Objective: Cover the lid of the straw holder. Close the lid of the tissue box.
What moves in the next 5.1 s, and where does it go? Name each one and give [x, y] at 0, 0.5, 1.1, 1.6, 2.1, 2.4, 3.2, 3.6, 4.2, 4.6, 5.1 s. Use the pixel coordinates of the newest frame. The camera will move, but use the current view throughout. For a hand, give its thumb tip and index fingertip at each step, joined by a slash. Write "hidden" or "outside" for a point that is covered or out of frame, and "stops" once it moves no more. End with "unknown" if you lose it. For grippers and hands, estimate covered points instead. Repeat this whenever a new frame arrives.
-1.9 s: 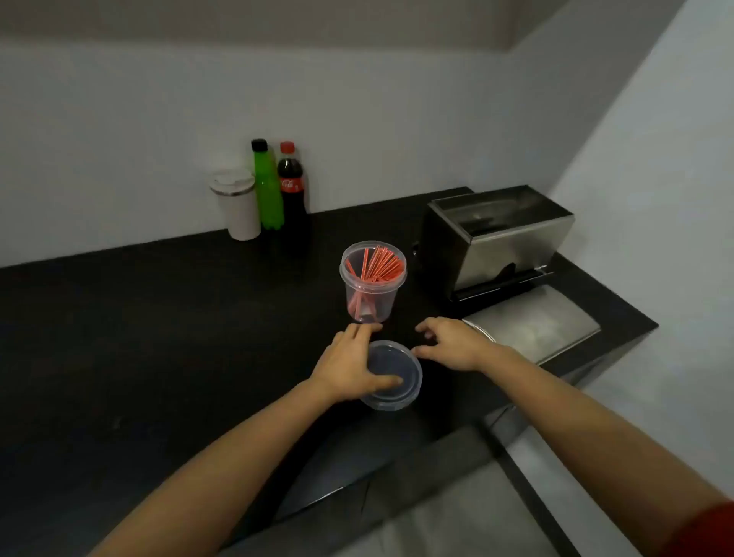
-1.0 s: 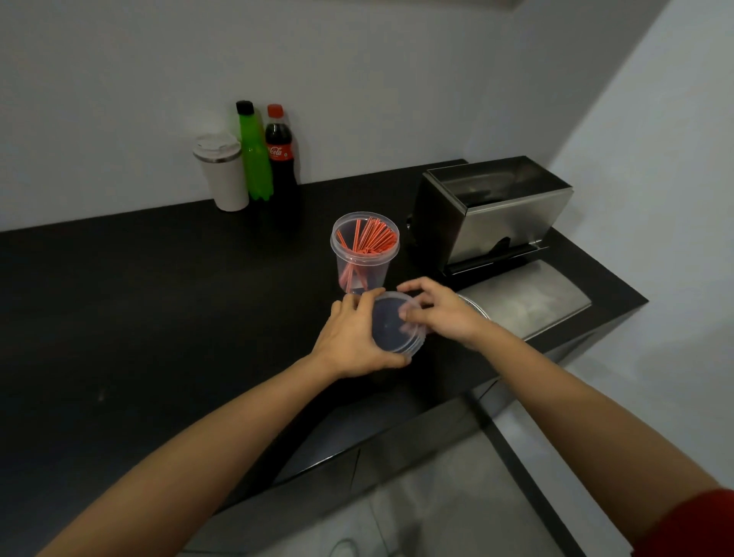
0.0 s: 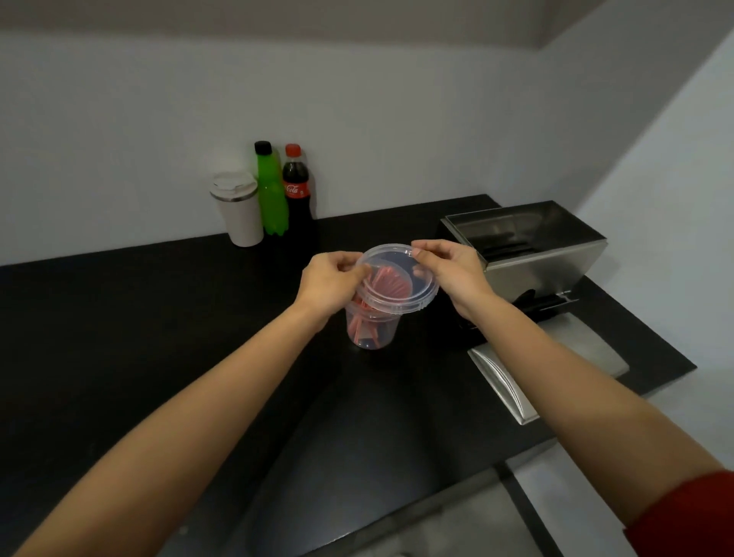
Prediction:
round clear plastic lid: [396, 277] [383, 277] [376, 281] stops
left hand: [368, 263]/[363, 252] [355, 265]/[351, 253] [349, 270]/[344, 258] [348, 270]/[342, 258] [354, 272]/[347, 251] [351, 269]/[349, 253] [385, 259]/[372, 232] [453, 274]/[444, 245] [537, 366]/[519, 335] [522, 363]/[495, 330] [515, 369]/[481, 342]
right hand: [413, 253]/[412, 242] [395, 258]/[391, 246] [392, 263]/[385, 252] [394, 263]/[385, 252] [393, 261]/[385, 259] [393, 260]/[386, 257] [415, 244]/[413, 240] [475, 262]/[466, 260] [585, 341]/[577, 348] [586, 341]/[585, 332] [593, 337]/[595, 327]

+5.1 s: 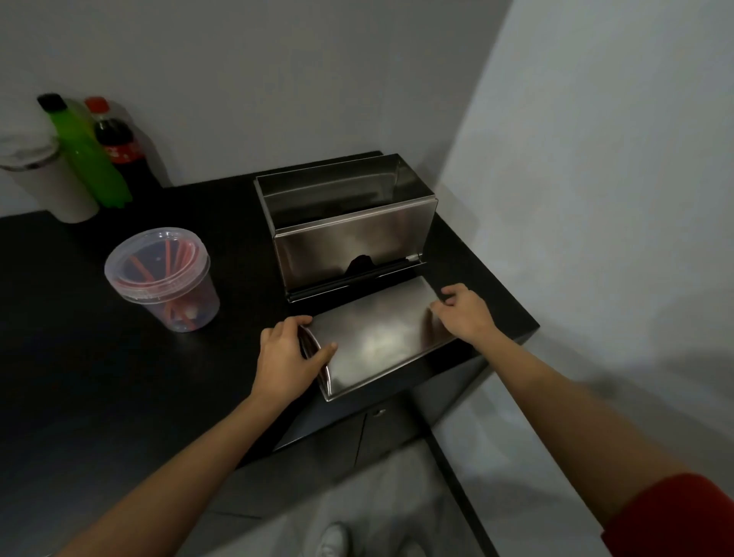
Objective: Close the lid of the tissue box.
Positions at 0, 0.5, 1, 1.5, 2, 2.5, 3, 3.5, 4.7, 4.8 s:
curved stainless steel lid: [380, 335] [389, 332] [389, 329] [388, 330] [393, 314] [389, 266] [353, 188] [351, 181] [348, 190] [348, 191]
left hand: [332, 343]/[305, 316] [340, 337]/[309, 311] [339, 336]/[310, 309] [338, 332]/[310, 306] [349, 338]/[300, 295] [352, 303]/[279, 248] [269, 180]/[246, 168] [270, 167]/[271, 177] [269, 174]/[259, 173] [268, 173]/[265, 181]
right hand: [431, 302]/[442, 291] [436, 288]/[438, 303] [427, 291]/[438, 293] [435, 301]/[430, 293] [443, 284]/[439, 270] [447, 227]/[450, 204] [405, 152]/[414, 147] [399, 147]/[407, 138] [397, 156]/[400, 153] [399, 156]/[401, 153]

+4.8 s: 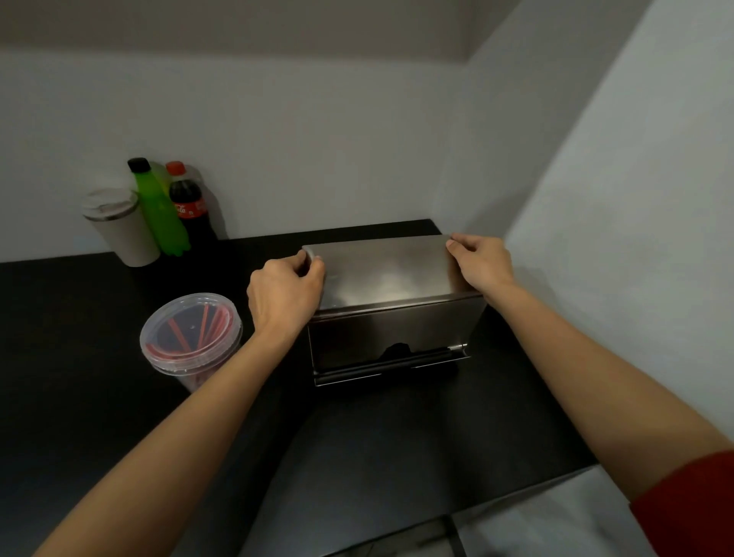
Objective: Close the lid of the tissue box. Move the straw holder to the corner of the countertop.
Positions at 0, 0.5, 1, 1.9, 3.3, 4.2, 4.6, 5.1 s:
round clear plastic lid: [190, 330] [190, 330] [190, 330] [190, 330] [194, 307] [221, 240] [228, 218] [238, 208]
clear plastic tub of red straws: [198, 359] [198, 359] [198, 359] [198, 359] [206, 336] [231, 267] [237, 243] [245, 230]
left hand: [311, 252]/[308, 257] [313, 255]/[300, 247] [318, 263]/[299, 248] [268, 307]/[239, 261] [205, 351]/[165, 285] [235, 278]/[215, 249] [243, 254]/[223, 232] [251, 251]/[231, 233]
right hand: [450, 240]/[453, 235] [452, 240]/[452, 233] [451, 241]/[453, 240] [324, 278]/[337, 259] [216, 302]/[236, 301] [213, 270]/[256, 252] [224, 246]/[259, 240] [237, 237]/[265, 235]

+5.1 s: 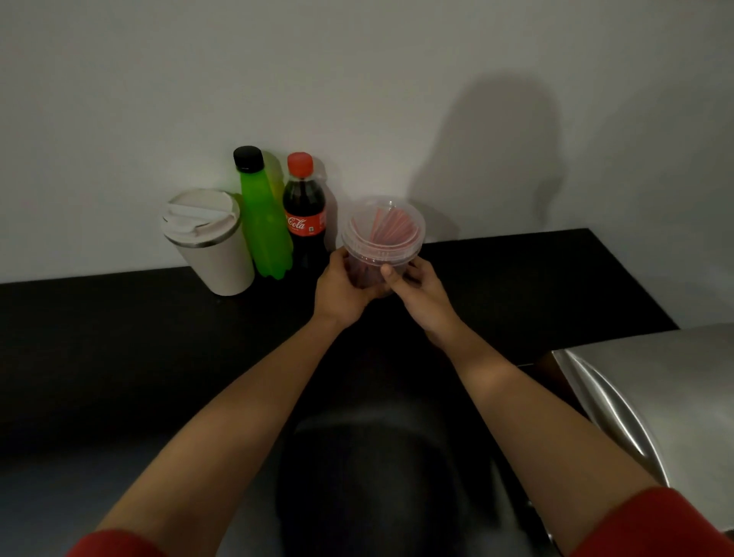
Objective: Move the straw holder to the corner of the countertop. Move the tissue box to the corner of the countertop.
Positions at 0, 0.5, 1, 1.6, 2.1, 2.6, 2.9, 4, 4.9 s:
curved stainless steel lid: [677, 413] [677, 413] [677, 413] [677, 413] [677, 413] [677, 413] [677, 413] [669, 364] [623, 319]
stainless steel dispenser box: [548, 381] [548, 381] [548, 381] [548, 381] [548, 381] [548, 381] [548, 381] [635, 423] [598, 379]
left hand: [393, 287]/[354, 251] [391, 279]/[356, 242] [392, 279]/[358, 241] [383, 300]/[352, 257] [425, 321]/[403, 278] [589, 475]/[547, 365] outside/[632, 415] outside/[571, 455] [597, 496]/[523, 392]
right hand: [380, 269]/[400, 255] [380, 258]/[399, 245] [381, 259]/[400, 246] [391, 275]/[416, 262] [452, 283]/[473, 256] [635, 383]/[645, 337] outside [733, 538]/outside [673, 467]/[703, 409]

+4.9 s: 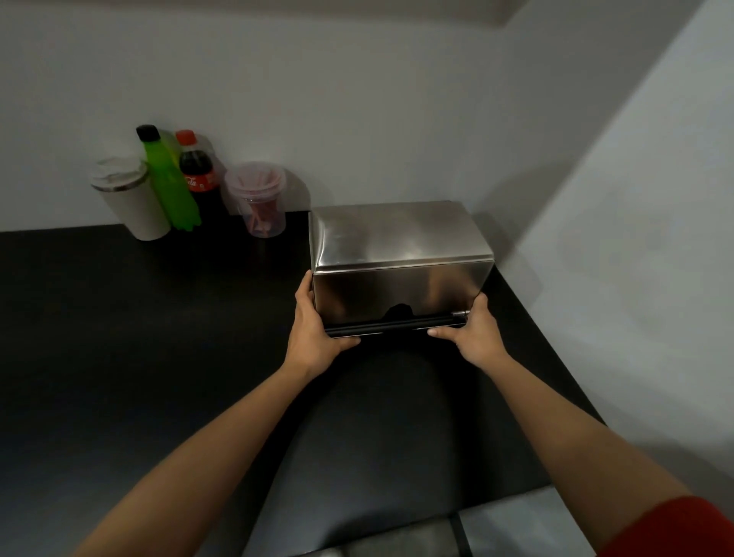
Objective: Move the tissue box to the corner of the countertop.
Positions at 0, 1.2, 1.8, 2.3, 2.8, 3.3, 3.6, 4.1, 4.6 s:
curved stainless steel lid: [399, 234] [371, 196] [366, 185] [360, 170] [357, 165] stops
stainless steel dispenser box: [397, 284] [370, 239] [367, 227] [361, 211] [359, 206] stops
left hand: [362, 341]/[310, 271] [338, 285]/[295, 234] [336, 270]/[295, 228] [331, 251]/[295, 218] [329, 246]/[296, 216] [330, 244]/[296, 211] [331, 242]/[296, 210] [330, 244]/[296, 214] [325, 242]/[296, 219]
right hand: [429, 330]/[460, 297] [400, 281]/[428, 248] [398, 267]/[419, 235] [390, 248]/[412, 218] [386, 242]/[408, 212] [387, 241]/[408, 212] [387, 239]/[407, 211] [388, 239]/[410, 211] [388, 239]/[409, 221]

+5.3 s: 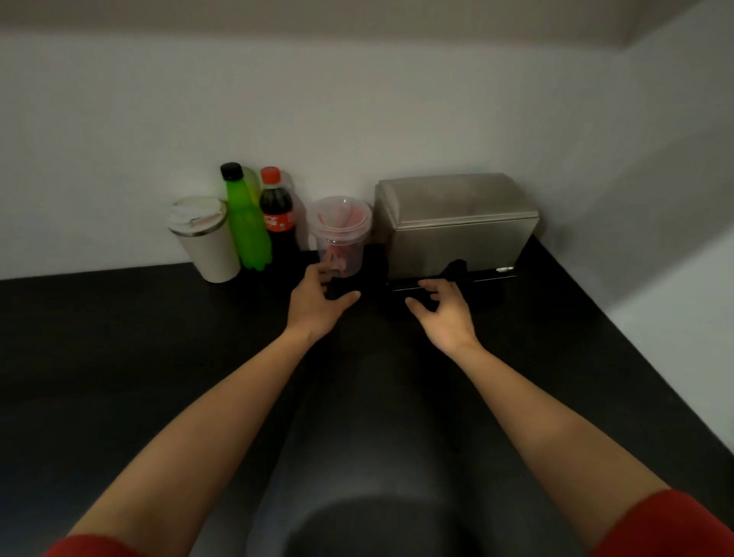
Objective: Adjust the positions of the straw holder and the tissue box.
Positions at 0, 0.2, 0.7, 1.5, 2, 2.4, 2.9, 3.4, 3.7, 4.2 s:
left hand: [357, 292]/[328, 264] [324, 287]/[296, 262] [314, 239]/[298, 241] [313, 223]/[308, 227] [314, 222]/[309, 227] [314, 222]/[307, 226] [321, 242]/[299, 242] [381, 275]/[362, 262] [407, 300]/[378, 263] [399, 290]/[378, 264]
right hand: [408, 298]/[420, 281] [365, 304]/[375, 286] [342, 258]/[370, 245] [333, 231]/[357, 215] [333, 231]/[353, 214] [332, 230]/[353, 215] [346, 253]/[370, 242] [436, 268]/[442, 267] [501, 283]/[529, 265] [493, 280]/[506, 255]

